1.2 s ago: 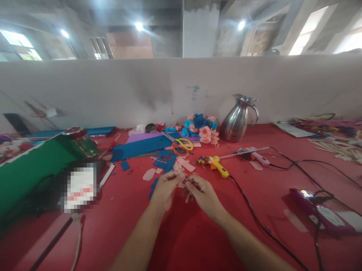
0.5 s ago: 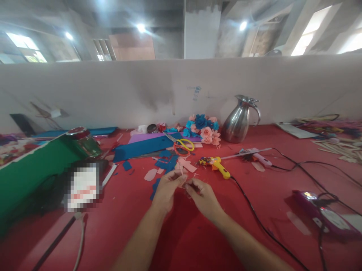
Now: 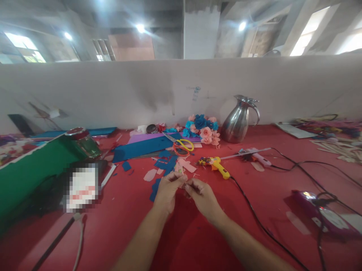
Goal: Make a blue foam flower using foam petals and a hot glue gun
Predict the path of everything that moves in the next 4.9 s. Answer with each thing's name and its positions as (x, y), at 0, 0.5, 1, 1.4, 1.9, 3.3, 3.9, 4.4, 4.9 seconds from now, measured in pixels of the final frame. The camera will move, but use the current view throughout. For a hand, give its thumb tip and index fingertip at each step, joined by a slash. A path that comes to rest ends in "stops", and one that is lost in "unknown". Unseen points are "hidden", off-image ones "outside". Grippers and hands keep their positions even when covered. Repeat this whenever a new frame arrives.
thin pink foam strip: (185, 181) (184, 179) (184, 180) (184, 180) (185, 179) (188, 178) (187, 179) (187, 180) (193, 182)
left hand: (188, 177)/(183, 180) (185, 174)/(184, 175) (185, 175)/(185, 173) (184, 173)/(184, 174) (187, 176)/(187, 176) (186, 176)/(188, 176) (188, 178)/(188, 179) (188, 176)/(188, 177) (197, 187)/(196, 188)
right hand: (185, 186)/(184, 192) (185, 186)/(183, 191) (186, 186)/(184, 190) (186, 186)/(183, 188) (185, 184)/(184, 188) (190, 179)/(188, 183) (185, 183)/(183, 189) (185, 183)/(185, 188) (194, 174)/(193, 180)

